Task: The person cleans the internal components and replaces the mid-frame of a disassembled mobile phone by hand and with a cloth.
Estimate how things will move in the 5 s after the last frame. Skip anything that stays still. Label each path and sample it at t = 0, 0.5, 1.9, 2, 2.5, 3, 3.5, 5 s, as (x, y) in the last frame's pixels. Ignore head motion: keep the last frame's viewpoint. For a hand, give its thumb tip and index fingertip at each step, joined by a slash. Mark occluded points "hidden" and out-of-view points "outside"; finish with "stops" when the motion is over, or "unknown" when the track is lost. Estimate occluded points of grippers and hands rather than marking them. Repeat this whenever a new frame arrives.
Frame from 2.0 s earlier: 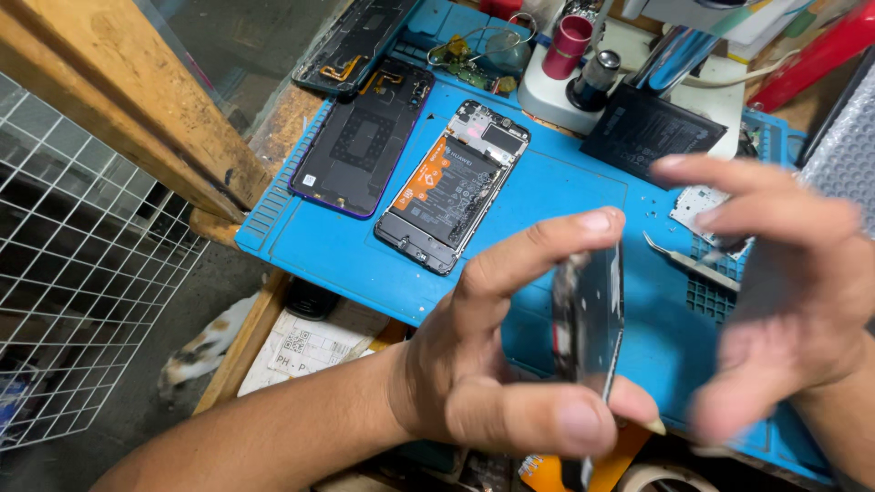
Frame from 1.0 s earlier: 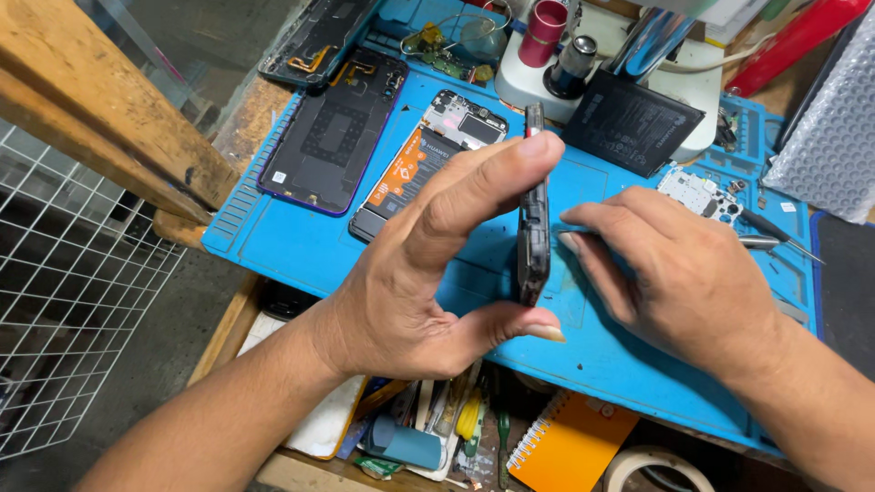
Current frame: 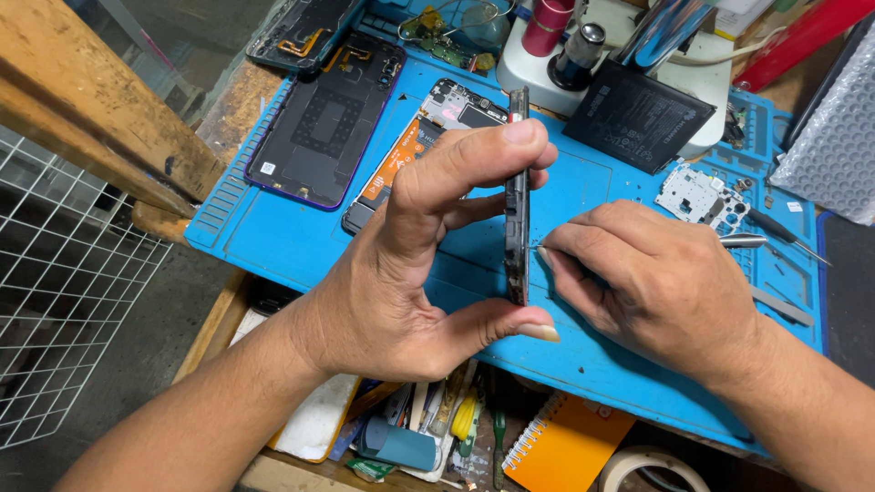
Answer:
black phone mid-frame: (517, 205) (511, 208) (517, 210) (513, 209) (509, 216) (521, 216) (518, 218) (484, 193)
silver craft knife: (736, 241) (731, 262) (744, 292) (740, 295) (754, 244) (755, 250) (749, 250) (739, 246)
left hand: (547, 338)/(492, 179) (542, 339)/(506, 176) (540, 335)/(505, 181) (538, 333)/(504, 179) (538, 299)/(501, 184) (539, 297)/(515, 199) (541, 297)/(513, 195) (531, 279)/(434, 155)
right hand: (550, 269)/(555, 243) (547, 297)/(548, 273) (537, 333)/(548, 305) (540, 333)/(549, 306) (570, 252)/(571, 227) (566, 240)/(572, 218) (561, 266)/(558, 236) (580, 264)/(577, 241)

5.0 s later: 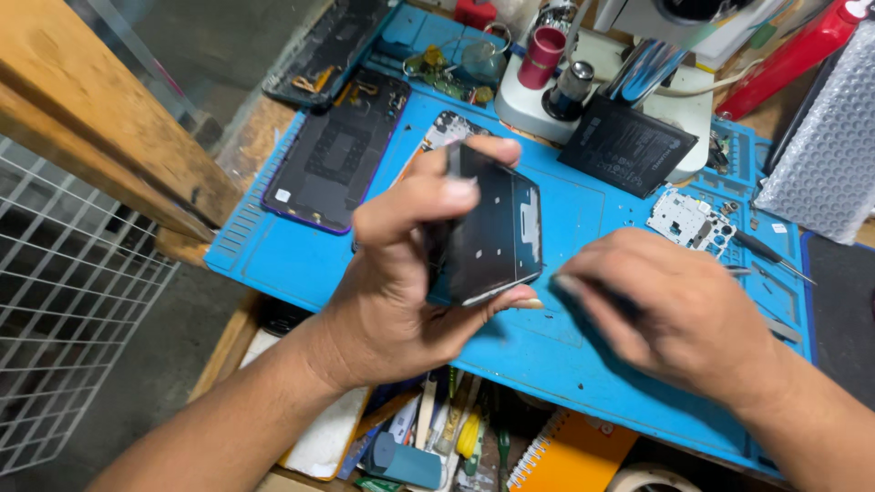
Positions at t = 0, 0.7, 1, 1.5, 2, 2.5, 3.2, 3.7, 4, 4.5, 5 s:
black phone mid-frame: (489, 230) (587, 268) (607, 287) (679, 321) (657, 302) (631, 317) (646, 314) (588, 316) (569, 315) (563, 317) (591, 300)
silver craft knife: (736, 271) (729, 231) (702, 309) (693, 222) (759, 257) (839, 299) (766, 222) (760, 298) (737, 305) (735, 303) (729, 317)
curved metal tweezers: (779, 328) (779, 328) (779, 328) (779, 328) (779, 328) (779, 328) (730, 225) (727, 250) stops
left hand: (535, 307)/(444, 201) (546, 373)/(516, 378) (579, 381)/(592, 383) (624, 391)/(587, 342) (575, 343)/(581, 222) (560, 375)/(557, 245) (560, 367)/(557, 248) (543, 367)/(547, 243) (538, 365)/(544, 249) stops
right hand: (583, 287)/(579, 265) (673, 264)/(670, 168) (652, 220)/(641, 166) (641, 245)/(596, 212) (600, 267)/(605, 216) (632, 301)/(655, 281) (749, 243)/(764, 212) (580, 285)/(585, 265) (569, 299)/(570, 267) (564, 308)/(565, 274) (565, 340)/(558, 300)

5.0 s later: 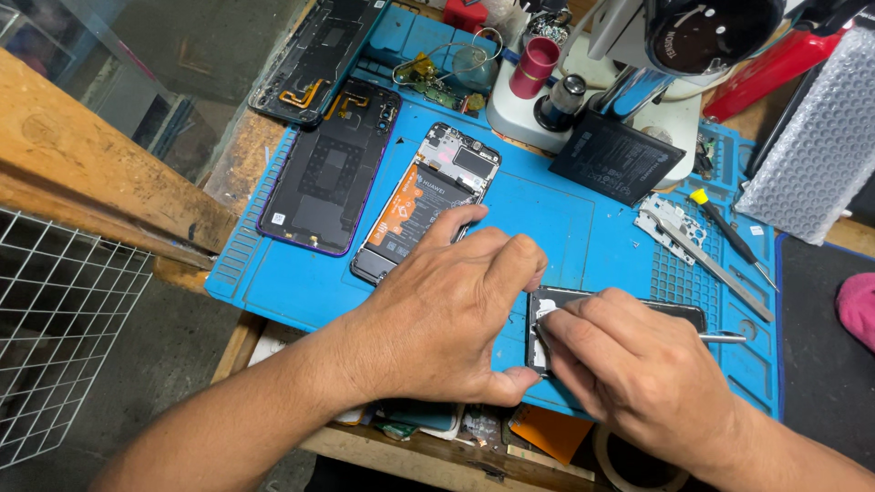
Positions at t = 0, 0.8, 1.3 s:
black phone mid-frame: (581, 321) (568, 343) (557, 342)
silver craft knife: (714, 336) (717, 309) (724, 327)
right hand: (555, 354)/(548, 318) (572, 332)/(565, 299) (554, 309)/(562, 293)

